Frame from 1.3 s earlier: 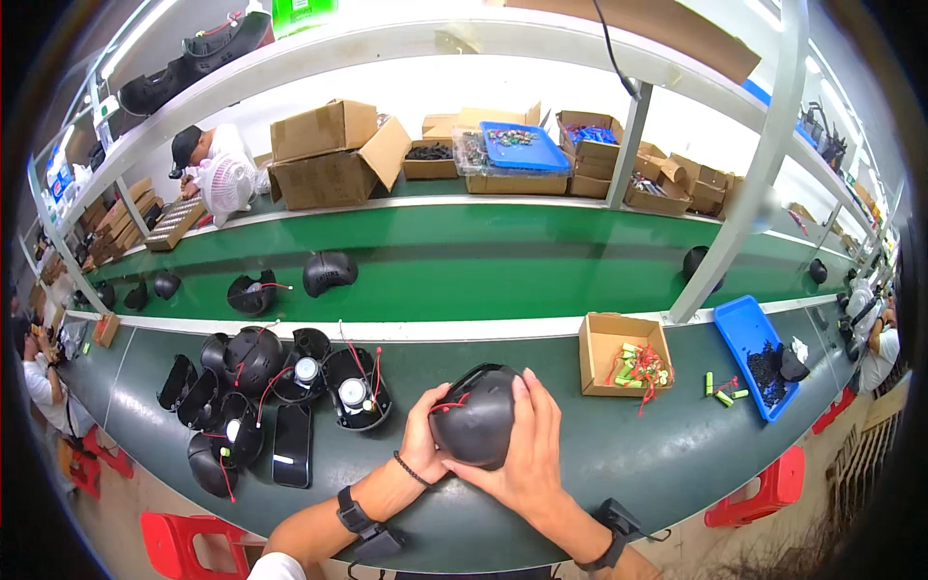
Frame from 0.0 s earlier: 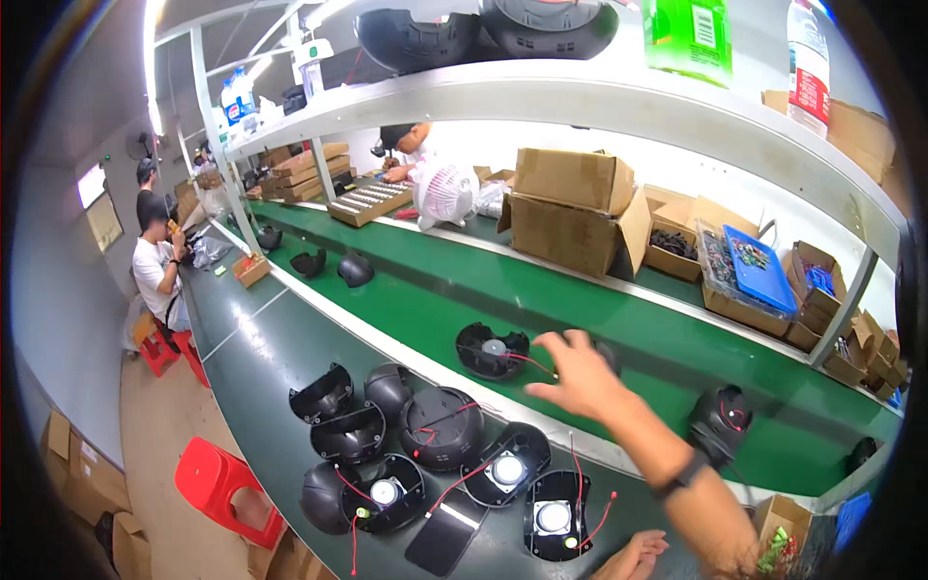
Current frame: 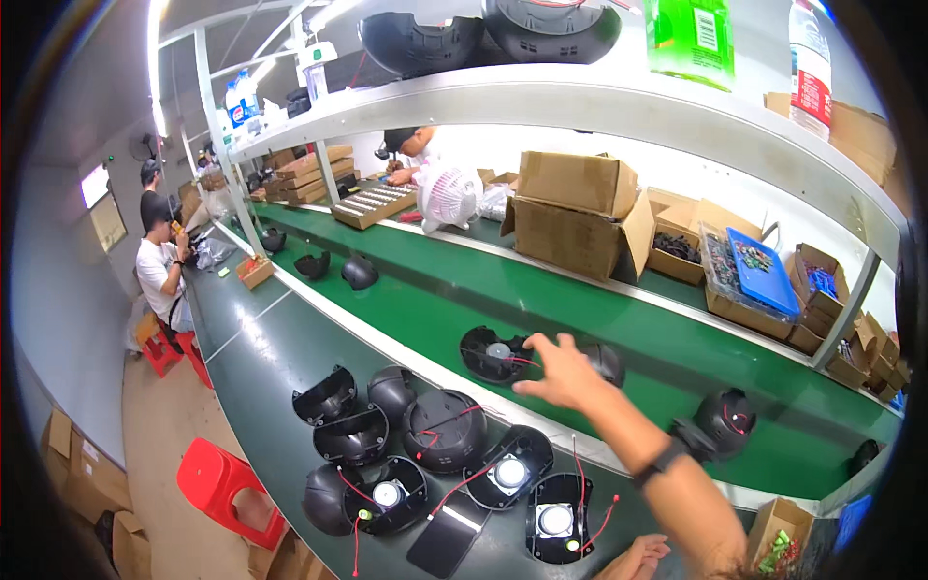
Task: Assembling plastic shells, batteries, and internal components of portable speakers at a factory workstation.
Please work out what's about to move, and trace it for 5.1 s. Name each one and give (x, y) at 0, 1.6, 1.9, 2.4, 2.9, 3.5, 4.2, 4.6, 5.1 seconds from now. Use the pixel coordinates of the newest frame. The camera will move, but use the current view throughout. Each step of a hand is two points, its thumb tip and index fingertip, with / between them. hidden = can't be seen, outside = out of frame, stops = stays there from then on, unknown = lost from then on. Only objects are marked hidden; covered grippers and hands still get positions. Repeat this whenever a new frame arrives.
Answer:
black half shell with speaker driver: (494, 355) hidden outside outside outside outside outside outside outside
green battery with red wire: hidden hidden outside outside outside outside outside outside (674, 578)
left hand: (650, 536)/(646, 505) outside/(697, 543) outside/(686, 549) outside/(687, 561) outside/(673, 557) outside outside outside outside/(692, 538)
right hand: (534, 390)/(545, 348) (732, 525)/(737, 507) outside/(719, 573) outside outside outside outside/(697, 573) outside/(703, 569) outside/(734, 561)

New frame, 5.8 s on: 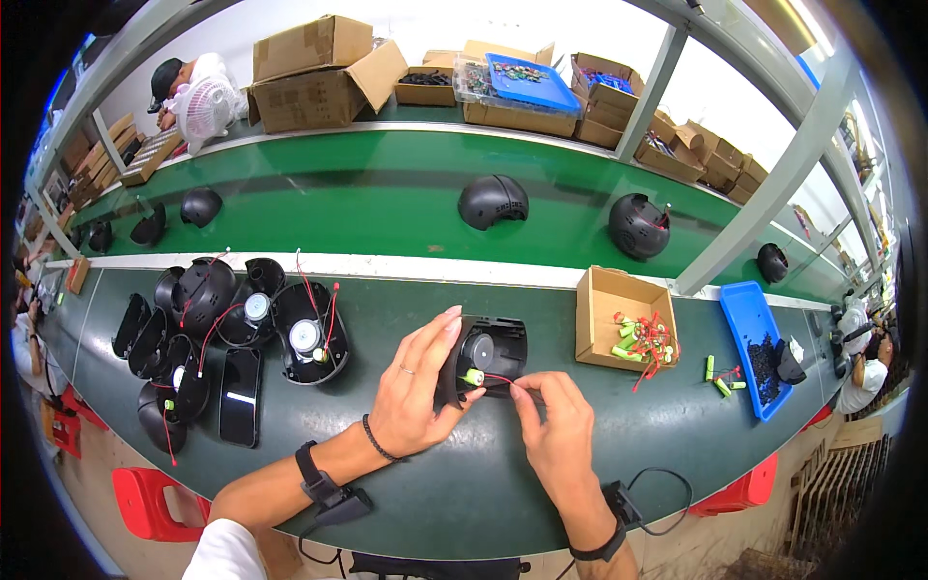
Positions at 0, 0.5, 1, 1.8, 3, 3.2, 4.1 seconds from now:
black half shell with speaker driver: (484, 358) (483, 357) (486, 352) (452, 395) (433, 414) stops
black domed cover shell: (493, 200) (493, 200) (493, 200) (493, 200) (466, 348) (462, 337) (463, 334)
green battery with red wire: (474, 377) (478, 380) (481, 376) (445, 356) hidden hidden hidden
left hand: (474, 389)/(458, 318) (476, 389)/(466, 325) (480, 384)/(460, 319) (433, 358)/(457, 349) (453, 389)/(474, 356) (449, 385)/(468, 358) (445, 395)/(470, 362)
right hand: (517, 390)/(523, 382) (513, 383)/(512, 378) (510, 382)/(512, 384) (529, 208)/(552, 159) (458, 474)/(499, 358) (459, 476)/(495, 365) (455, 490)/(490, 373)

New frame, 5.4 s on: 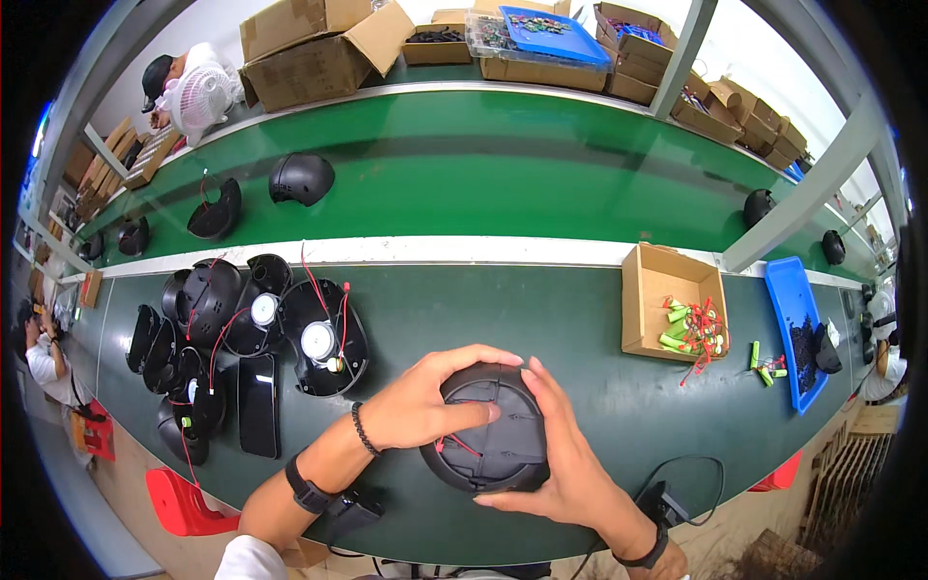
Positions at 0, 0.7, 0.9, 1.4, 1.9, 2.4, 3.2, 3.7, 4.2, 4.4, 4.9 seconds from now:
black half shell with speaker driver: (461, 432) (459, 422) (458, 422) (458, 431) (466, 378) (501, 433) (499, 419) (515, 404) (522, 427) (521, 420) (530, 424)
black domed cover shell: (519, 429) (519, 424) (520, 425) (521, 432) (527, 393) (540, 431) (539, 428) (558, 420) (562, 419) (550, 420) (561, 426)
left hand: (496, 416)/(519, 364) (473, 360)/(509, 355) (459, 356)/(508, 352) (464, 365)/(511, 361) (430, 323)/(483, 319) (498, 507)/(523, 352) (470, 527)/(507, 357) (533, 501)/(535, 369) (544, 488)/(547, 360) (542, 489)/(535, 355) (525, 496)/(543, 360)
right hand: (484, 495)/(531, 370) (486, 495)/(530, 358) (491, 496)/(529, 360) (493, 502)/(524, 362) (468, 465)/(569, 355) (493, 491)/(559, 366) (475, 493)/(551, 374) (526, 454)/(554, 362) (567, 423)/(580, 345) (504, 443)/(549, 353) (504, 460)/(575, 359)

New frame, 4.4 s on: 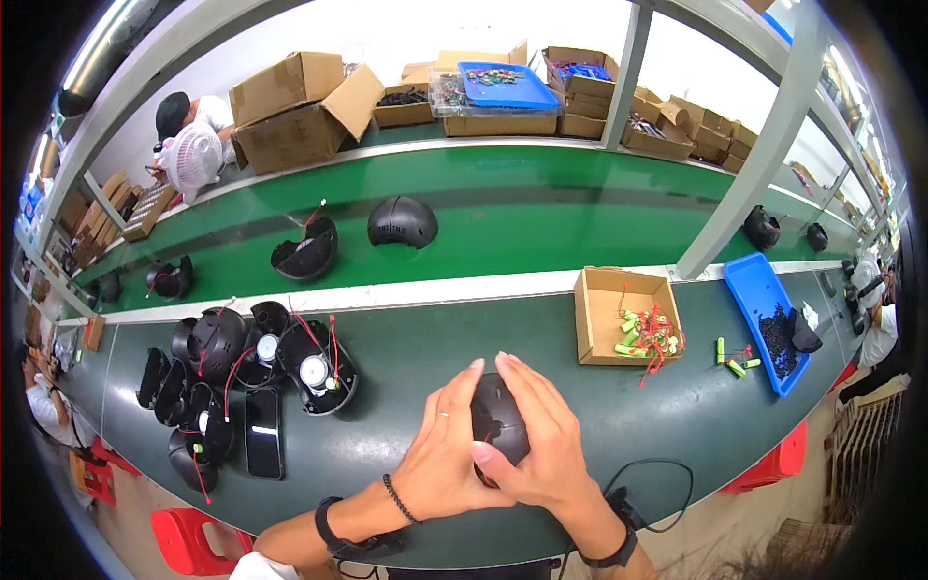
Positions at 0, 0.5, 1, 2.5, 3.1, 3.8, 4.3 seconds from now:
black half shell with speaker driver: (483, 420) (487, 434) (447, 462) (441, 470) (743, 283) (703, 292) (703, 292)
black domed cover shell: (510, 422) (520, 428) (499, 454) (486, 470) (768, 285) (741, 321) (741, 321)
black half shell with speaker driver: (304, 252) (304, 252) (304, 252) (304, 252) (304, 252) (421, 231) (488, 310)
left hand: (517, 488)/(491, 368) (500, 494)/(498, 372) (453, 514)/(422, 398) (452, 529)/(460, 425) (481, 524)/(473, 413) (476, 276)/(446, 233) (484, 341)/(438, 265)
right hand: (472, 442)/(502, 366) (474, 457)/(524, 368) (464, 516)/(509, 415) (448, 522)/(492, 416) (730, 306)/(772, 252) (579, 402)/(602, 323) (660, 307)/(655, 302)

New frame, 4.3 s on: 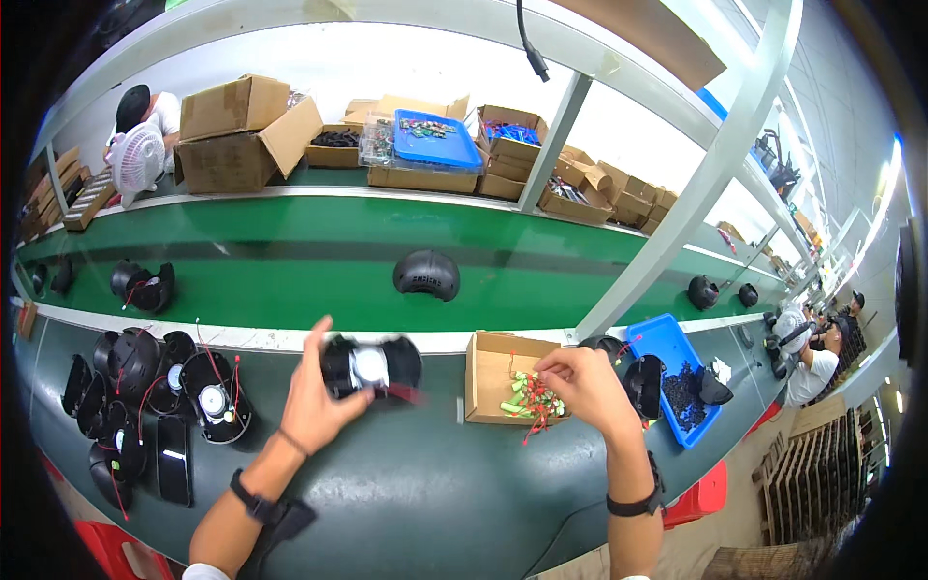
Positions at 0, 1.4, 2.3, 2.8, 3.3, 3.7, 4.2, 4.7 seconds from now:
black half shell with speaker driver: (370, 367) (368, 471) (348, 474) (344, 482) (344, 504) (340, 491) (341, 486) (354, 481)
green battery with red wire: hidden hidden (363, 490) (371, 497) (362, 497) (341, 488) (348, 476) (361, 462)
left hand: (369, 394)/(328, 318) (374, 493)/(349, 419) (382, 506)/(359, 426) (386, 510)/(373, 444) (336, 500)/(367, 444) (331, 500)/(322, 475) (347, 500)/(346, 492) (352, 495)/(352, 477)
right hand: (544, 369)/(540, 364) (636, 351)/(634, 347) (363, 500)/(377, 486) (380, 508)/(377, 496) (382, 514)/(366, 462) (371, 513)/(350, 452) (370, 502)/(369, 439) (361, 486)/(387, 422)

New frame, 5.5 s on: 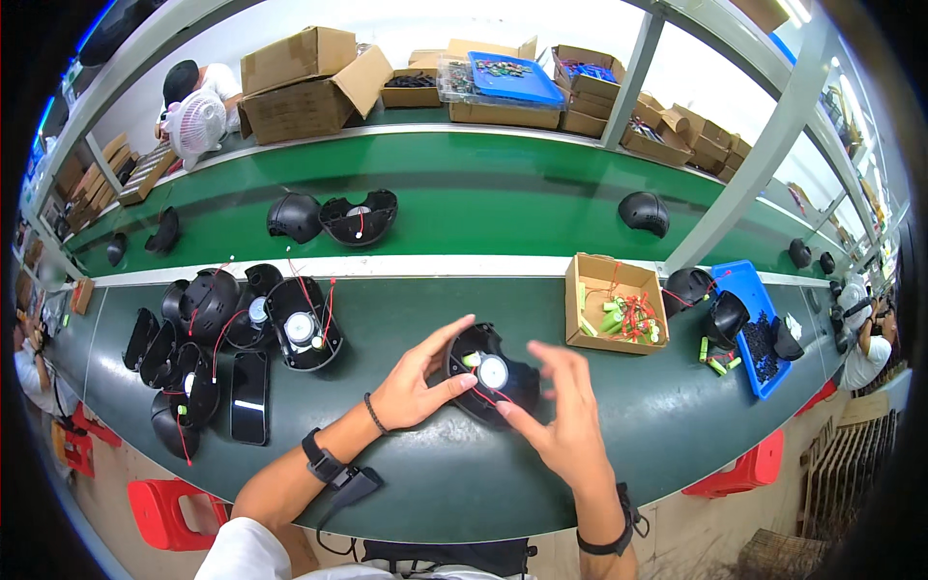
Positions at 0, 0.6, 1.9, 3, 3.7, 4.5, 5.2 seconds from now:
black half shell with speaker driver: (490, 376) (476, 365) (446, 401) (462, 440) (470, 438) (587, 225) (638, 174)
black domed cover shell: (644, 212) (644, 212) (691, 222) (520, 433) (521, 436) (623, 234) (662, 183)
green battery with red wire: (471, 360) (465, 380) (432, 371) hidden hidden hidden hidden
left hand: (476, 387)/(478, 324) (469, 396)/(451, 322) (421, 376)/(428, 344) (483, 421)/(498, 381) (492, 402)/(514, 386) (433, 304)/(452, 275) (567, 455)/(609, 385)
right hand: (503, 407)/(543, 342) (511, 405)/(515, 396) (641, 198)/(667, 179) (490, 500)/(528, 395) (485, 498)/(527, 394) (578, 270)/(648, 215) (733, 213)/(676, 174)

